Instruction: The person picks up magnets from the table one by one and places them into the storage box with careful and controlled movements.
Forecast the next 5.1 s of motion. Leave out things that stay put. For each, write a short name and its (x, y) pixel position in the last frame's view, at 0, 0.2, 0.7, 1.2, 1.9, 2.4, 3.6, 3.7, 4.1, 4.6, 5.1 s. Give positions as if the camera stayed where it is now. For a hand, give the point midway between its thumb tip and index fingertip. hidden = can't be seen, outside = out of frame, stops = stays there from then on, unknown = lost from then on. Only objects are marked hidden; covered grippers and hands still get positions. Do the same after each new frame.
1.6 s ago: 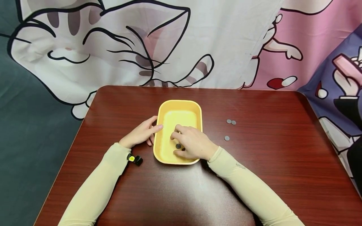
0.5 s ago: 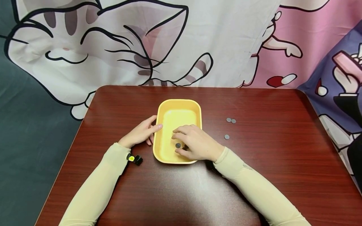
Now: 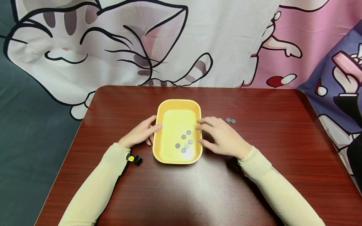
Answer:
small gray disc magnet: hidden hidden hidden (227, 137) (223, 138) (205, 142) (190, 149) (190, 149) (189, 153) stops
right hand: (197, 135) (206, 134) (222, 138) (227, 139) (221, 139) (204, 144) (190, 150) (189, 150) (187, 150) (188, 146) (201, 129)

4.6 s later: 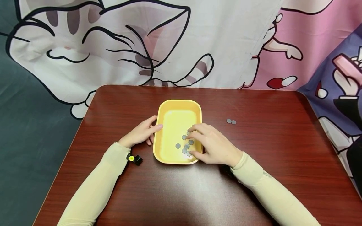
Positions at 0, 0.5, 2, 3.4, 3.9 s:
small gray disc magnet: (234, 122) (234, 122) hidden (218, 129) (202, 124)
right hand: (189, 146) (202, 130) (233, 128) (217, 135) (201, 126)

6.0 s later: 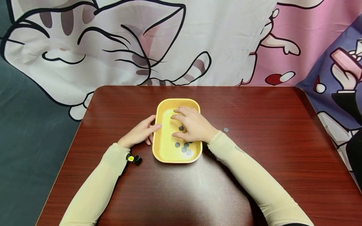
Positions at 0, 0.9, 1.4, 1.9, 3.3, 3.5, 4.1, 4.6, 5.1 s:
small gray disc magnet: (226, 130) hidden hidden hidden (200, 120) (192, 121) (185, 122) stops
right hand: (172, 127) (200, 121) (214, 127) (223, 128) (200, 122) (192, 123) (184, 124) (180, 124) (180, 126)

